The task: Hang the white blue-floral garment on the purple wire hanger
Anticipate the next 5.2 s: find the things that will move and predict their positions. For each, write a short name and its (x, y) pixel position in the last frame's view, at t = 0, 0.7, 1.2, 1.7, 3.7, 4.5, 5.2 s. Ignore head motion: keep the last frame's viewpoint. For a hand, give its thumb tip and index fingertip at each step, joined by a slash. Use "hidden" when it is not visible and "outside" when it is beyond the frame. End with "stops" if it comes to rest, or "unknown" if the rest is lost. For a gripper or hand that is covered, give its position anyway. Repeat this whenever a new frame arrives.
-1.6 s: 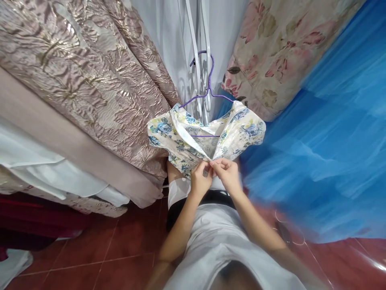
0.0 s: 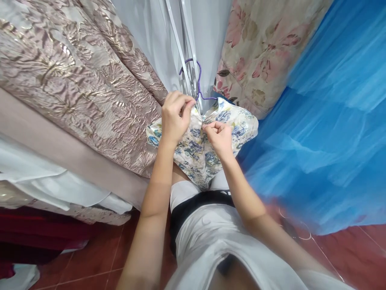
white blue-floral garment: (203, 145) (207, 140) (219, 141) (223, 142) (217, 203) (209, 173) (193, 158)
left hand: (195, 100)/(193, 105) (145, 131)/(147, 135) (206, 155)/(208, 155) (223, 168)/(227, 169) unknown
right hand: (202, 127)/(205, 133) (200, 155)/(204, 159) (207, 159)/(203, 150) (234, 130)/(242, 120) (217, 209)/(219, 209) (224, 162)/(227, 150) (217, 141)/(210, 125)

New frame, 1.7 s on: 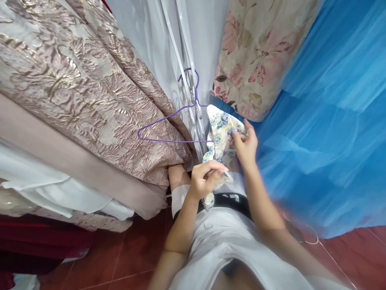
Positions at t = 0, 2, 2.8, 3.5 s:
white blue-floral garment: (222, 145) (218, 205) (210, 176) (193, 161)
right hand: (233, 133)/(240, 122) (217, 211)/(219, 211) (223, 165)/(227, 153) (216, 143)/(209, 128)

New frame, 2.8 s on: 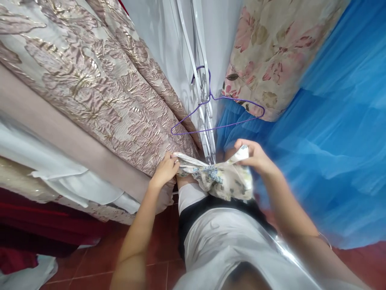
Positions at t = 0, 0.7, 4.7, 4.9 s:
white blue-floral garment: (218, 176) (201, 160) (197, 151) (197, 148)
left hand: (176, 162)/(179, 163) (169, 141)/(164, 145) (173, 167)/(185, 159) (194, 169)/(186, 162)
right hand: (234, 164)/(237, 153) (226, 143)/(219, 127) (215, 166)/(215, 164) (204, 160)/(206, 160)

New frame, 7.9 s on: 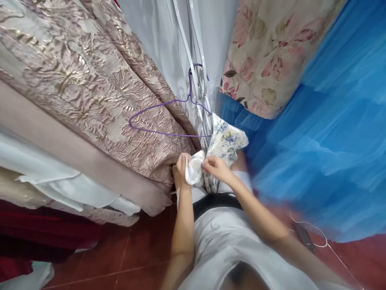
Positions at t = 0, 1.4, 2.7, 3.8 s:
white blue-floral garment: (217, 149) (220, 147) (199, 146) (200, 154)
right hand: (202, 163)/(205, 169) (247, 97)/(249, 106) (221, 116)/(223, 121) (223, 110)/(222, 112)

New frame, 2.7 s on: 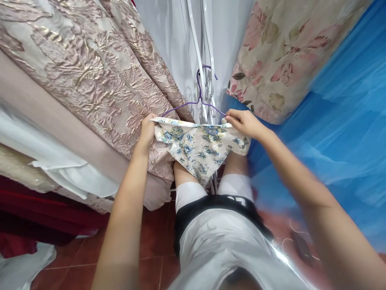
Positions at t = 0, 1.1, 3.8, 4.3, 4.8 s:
white blue-floral garment: (202, 147) (202, 155) (185, 168) (199, 146) (206, 149)
purple wire hanger: (200, 106) (202, 105) (215, 119) (215, 109) (214, 101)
left hand: (156, 120)/(154, 122) (148, 129)/(151, 135) (199, 160)/(197, 153) unknown
right hand: (226, 119)/(227, 124) (228, 113)/(227, 115) (175, 157)/(174, 136) (198, 176)/(191, 160) (227, 157)/(224, 156)

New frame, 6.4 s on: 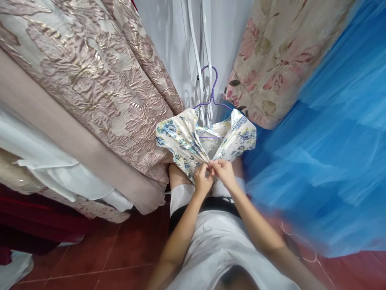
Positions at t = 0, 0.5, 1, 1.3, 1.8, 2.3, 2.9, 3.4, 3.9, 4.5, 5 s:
white blue-floral garment: (206, 145) (207, 145) (206, 145) (205, 146) (205, 142) (206, 149) (209, 143) (228, 139) (239, 169) (233, 186) (230, 171)
left hand: (210, 170)/(211, 173) (211, 171)/(212, 171) (211, 172)/(211, 175) (213, 174)/(213, 179) (218, 176)/(218, 179) (211, 115)/(210, 119) (153, 122)/(155, 124) (219, 149)/(222, 151) (239, 158)/(240, 160) (223, 184)/(227, 188) (183, 162)/(181, 163)
right hand: (209, 159)/(212, 168) (211, 166)/(215, 171) (211, 167)/(214, 174) (213, 149)/(214, 157) (209, 113)/(212, 122) (208, 118)/(212, 127) (208, 160)/(211, 164) (219, 164)/(220, 166) (219, 174)/(216, 168) (246, 185)/(236, 184) (259, 164)/(268, 159)

